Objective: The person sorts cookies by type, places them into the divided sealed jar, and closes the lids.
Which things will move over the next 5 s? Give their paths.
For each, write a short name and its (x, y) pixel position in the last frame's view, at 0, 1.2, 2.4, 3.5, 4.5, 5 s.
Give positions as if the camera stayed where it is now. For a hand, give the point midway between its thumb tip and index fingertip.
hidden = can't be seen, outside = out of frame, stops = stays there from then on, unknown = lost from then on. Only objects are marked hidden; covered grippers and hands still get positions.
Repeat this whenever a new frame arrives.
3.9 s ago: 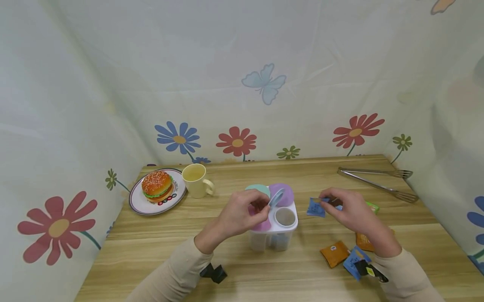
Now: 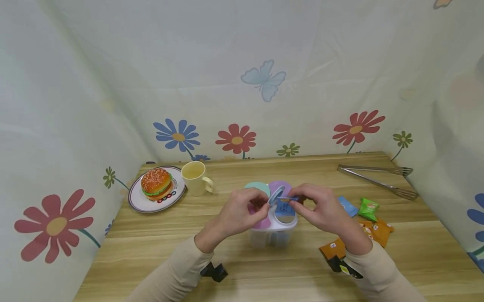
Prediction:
blue cookie packet: (285, 207) (285, 210) (282, 217) hidden hidden hidden
right hand: (284, 201) (282, 204) (282, 219) (290, 202) (315, 189) (320, 189)

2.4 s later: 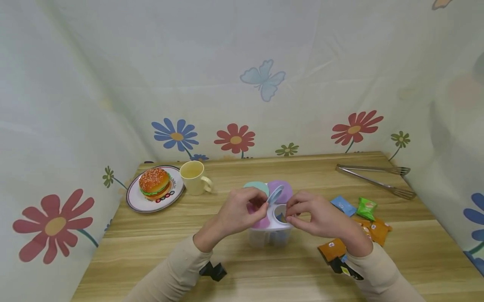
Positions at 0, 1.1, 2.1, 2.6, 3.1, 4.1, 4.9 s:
right hand: (281, 219) (289, 202) (314, 189) (319, 188) (323, 189) (328, 193) (331, 195)

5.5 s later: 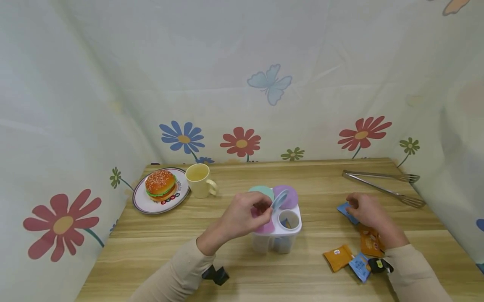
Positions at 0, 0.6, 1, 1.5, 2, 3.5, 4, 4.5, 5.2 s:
blue cookie packet: (349, 213) (348, 213) (348, 213) (348, 215) (348, 215) (343, 207) (340, 204) (336, 202) (332, 201)
right hand: (339, 204) (340, 206) (340, 207) (339, 208) (339, 209) (338, 205) (334, 200) (332, 198) (327, 198)

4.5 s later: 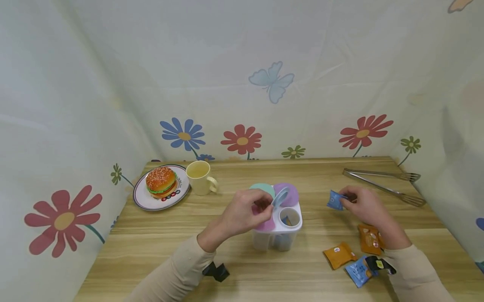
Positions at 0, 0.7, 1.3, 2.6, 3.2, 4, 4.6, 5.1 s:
blue cookie packet: (337, 200) (333, 199) (331, 199) (324, 200) (319, 199) (310, 201) (303, 204) (297, 206)
right hand: (332, 197) (328, 196) (327, 196) (320, 196) (316, 196) (310, 198) (301, 200) (295, 201)

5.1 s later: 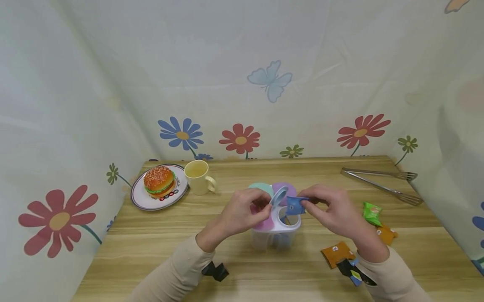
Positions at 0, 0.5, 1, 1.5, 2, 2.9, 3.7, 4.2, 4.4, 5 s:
blue cookie packet: (296, 206) (292, 208) (289, 210) (289, 210) (289, 212) (286, 217) hidden hidden hidden hidden
right hand: (293, 201) (290, 202) (288, 203) (287, 205) (287, 207) (285, 220) (289, 217) (299, 214) (305, 214) (314, 217)

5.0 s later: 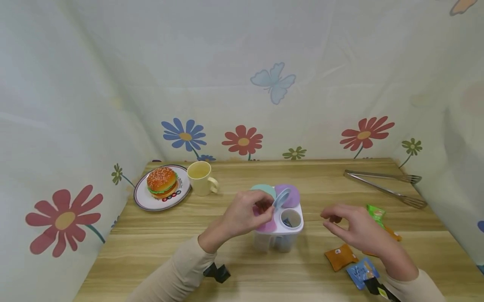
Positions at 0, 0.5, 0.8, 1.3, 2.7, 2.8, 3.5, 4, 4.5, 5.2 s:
right hand: (316, 220) (322, 225) (325, 228) (330, 234) (342, 247) (344, 248) (348, 256) (351, 261) (352, 268) (351, 269)

